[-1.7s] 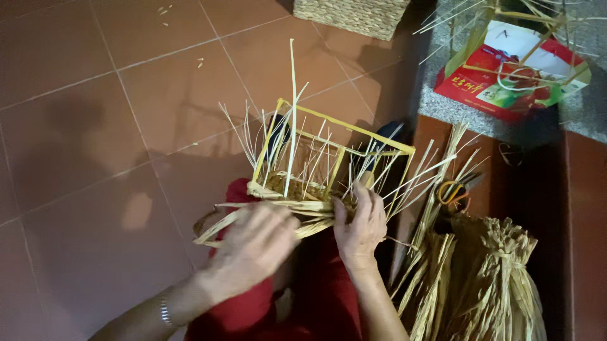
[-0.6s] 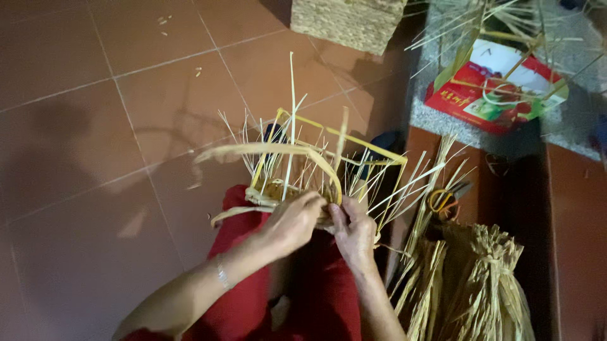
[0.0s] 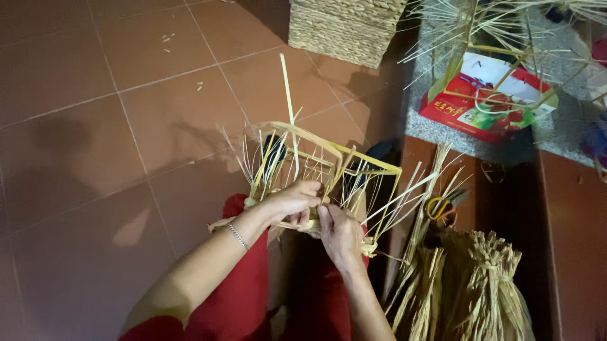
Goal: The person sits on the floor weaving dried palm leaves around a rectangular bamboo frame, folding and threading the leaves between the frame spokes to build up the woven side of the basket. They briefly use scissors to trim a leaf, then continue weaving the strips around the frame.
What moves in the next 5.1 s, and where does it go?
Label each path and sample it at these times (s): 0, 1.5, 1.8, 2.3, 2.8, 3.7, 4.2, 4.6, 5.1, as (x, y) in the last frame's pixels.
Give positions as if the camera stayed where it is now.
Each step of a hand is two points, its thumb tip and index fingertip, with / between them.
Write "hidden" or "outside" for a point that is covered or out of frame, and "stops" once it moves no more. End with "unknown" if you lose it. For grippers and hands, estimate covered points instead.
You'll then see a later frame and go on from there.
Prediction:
partly woven basket with yellow rectangular frame: (322, 185) (318, 187) (319, 185) (319, 186) (317, 186) (316, 186) (318, 178) (337, 187) (332, 184)
long dried leaf strip: (308, 137) (355, 169) (325, 194) (303, 182) (298, 199) (206, 208) (179, 177) (228, 221) (228, 221)
left hand: (320, 199)/(324, 196) (305, 214)/(301, 199) (290, 206)/(292, 212) (274, 222)/(278, 232) (268, 241)/(281, 234) (161, 190)/(171, 191) (238, 203)/(246, 206) (270, 241)/(263, 230) (253, 276)/(268, 250)
right hand: (321, 208)/(323, 209) (324, 211)/(339, 185) (326, 204)/(331, 206) (339, 210)/(342, 203) (306, 242)/(318, 222) (373, 245)/(374, 234) (369, 221)/(376, 207) (386, 233)/(401, 220) (339, 241)/(341, 214)

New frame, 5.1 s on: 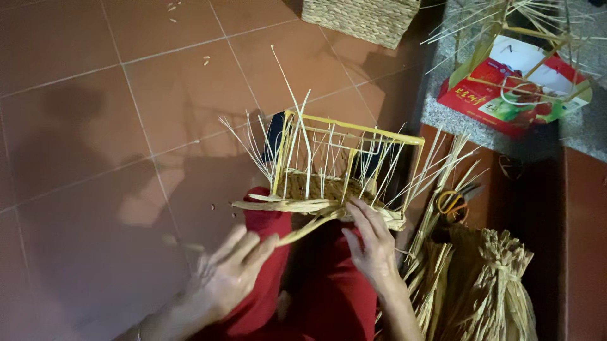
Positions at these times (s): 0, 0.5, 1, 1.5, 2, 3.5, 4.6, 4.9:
partly woven basket with yellow rectangular frame: (341, 172) (344, 171) (342, 169) (342, 168) (341, 168) (310, 165) (345, 170) (347, 171)
dried leaf strip: hidden hidden hidden hidden hidden (421, 286) (223, 200) (100, 197)
left hand: (257, 262)/(272, 237) (317, 227)/(318, 216) (313, 196)/(320, 175) (329, 177)/(325, 170) (306, 197)/(315, 201) (249, 197)/(243, 197) (134, 172)/(146, 162) (26, 161)/(24, 148)
right hand: (345, 231)/(349, 204) (346, 209)/(344, 200) (342, 204)/(345, 202) (340, 204)/(340, 197) (331, 198)/(332, 190) (419, 270)/(430, 273) (341, 235)/(339, 229) (337, 201)/(340, 188)

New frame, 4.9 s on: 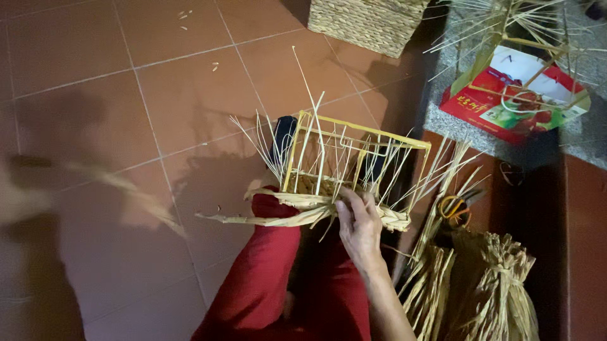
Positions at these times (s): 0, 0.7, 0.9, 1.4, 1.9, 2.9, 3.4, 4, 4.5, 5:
dried leaf strip: (123, 188) (278, 195) (279, 194) (270, 206) (270, 208) (237, 192) (312, 148) (268, 182) (201, 172) (205, 179)
left hand: (59, 151)/(58, 139) (322, 202)/(320, 198) (320, 192)/(317, 190) (331, 210)/(327, 208) (328, 207)/(327, 211) (291, 207)/(290, 204) (317, 194)/(312, 193) (289, 189)/(302, 197) (274, 193)/(288, 178) (303, 219)/(299, 171)
right hand: (341, 203)/(344, 190) (340, 206)/(342, 201) (335, 207)/(342, 193) (342, 222)/(346, 218) (341, 221)/(348, 219) (332, 224)/(326, 198) (332, 201)/(334, 201) (328, 198)/(328, 188) (331, 202)/(327, 191) (319, 210)/(319, 199)

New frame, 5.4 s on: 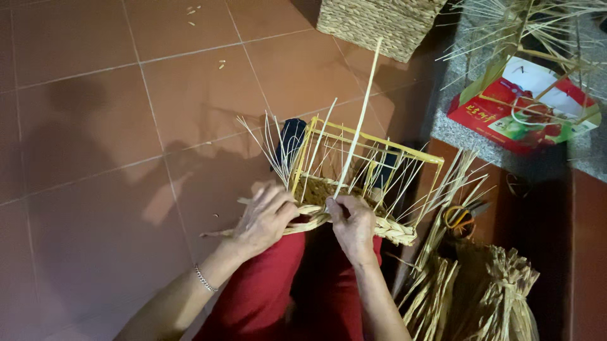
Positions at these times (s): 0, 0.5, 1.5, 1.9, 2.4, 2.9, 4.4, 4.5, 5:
dried leaf strip: (299, 208) (289, 204) (295, 156) (257, 160) (263, 221) (284, 213) (270, 137) (276, 128) (309, 157)
left hand: (296, 213)/(293, 211) (295, 237)/(288, 217) (313, 179)/(315, 169) (287, 189)/(298, 189) (296, 175)/(297, 155) (294, 197)/(284, 193) (299, 187)/(300, 174) (300, 179)/(303, 165) (290, 171)/(297, 162)
right hand: (329, 200)/(336, 198) (324, 201)/(317, 194) (323, 202)/(325, 203) (317, 197)/(318, 190) (306, 201)/(311, 196) (304, 197)/(310, 196) (313, 190)/(322, 178) (314, 189)/(326, 176) (304, 194)/(304, 185)

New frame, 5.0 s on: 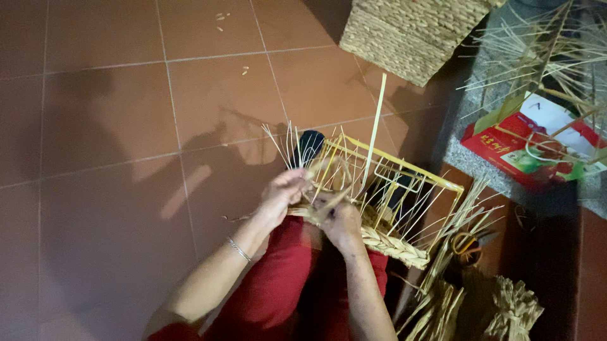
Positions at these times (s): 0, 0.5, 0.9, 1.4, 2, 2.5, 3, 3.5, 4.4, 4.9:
partly woven basket with yellow rectangular frame: (383, 200) (380, 199) (381, 200) (382, 199) (381, 199) (370, 185) (302, 142) (306, 199) (298, 191) (296, 191)
dried leaf strip: (322, 169) (286, 156) (239, 178) (259, 188) (244, 185) (278, 171) (277, 161) (314, 224) (313, 208) (308, 208)
left hand: (303, 181)/(310, 173) (269, 167)/(283, 180) (223, 157)/(242, 163) (296, 221)/(288, 217) (300, 186)/(296, 182) (239, 219)/(243, 213) (201, 152)/(194, 132) (236, 203)/(221, 196) (348, 244)/(350, 236) (355, 228)/(353, 222)
right hand: (315, 205)/(316, 196) (307, 197)/(316, 192) (310, 197)/(316, 191) (313, 195)/(318, 189) (305, 197)/(312, 194) (306, 181)/(313, 178) (388, 185)/(387, 179) (374, 241)/(378, 235) (366, 240)/(367, 236) (362, 239)/(365, 236)

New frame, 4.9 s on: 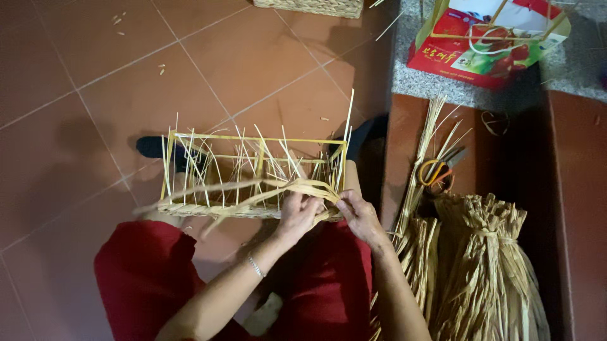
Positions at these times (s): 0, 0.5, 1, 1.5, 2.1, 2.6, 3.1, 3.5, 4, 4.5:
dried leaf strip: (270, 189) (279, 237) (251, 206) (256, 212) (248, 222) (238, 232) (250, 235) (243, 235) (295, 239) (276, 210)
left hand: (321, 194)/(319, 188) (318, 247)/(330, 232) (298, 228)/(292, 202) (283, 223)/(294, 212) (308, 213)/(314, 208) (314, 200)/(308, 196) (321, 240)/(322, 237) (284, 210)/(294, 195) (281, 241)/(285, 233) (256, 211)/(257, 203)
right hand: (337, 201)/(340, 197) (329, 203)/(330, 200) (328, 209)/(331, 202) (331, 200)/(342, 182) (331, 216)/(327, 202) (330, 208)/(326, 206) (321, 204)/(320, 197) (316, 218)/(314, 205) (320, 204)/(326, 204) (319, 199)/(328, 187)

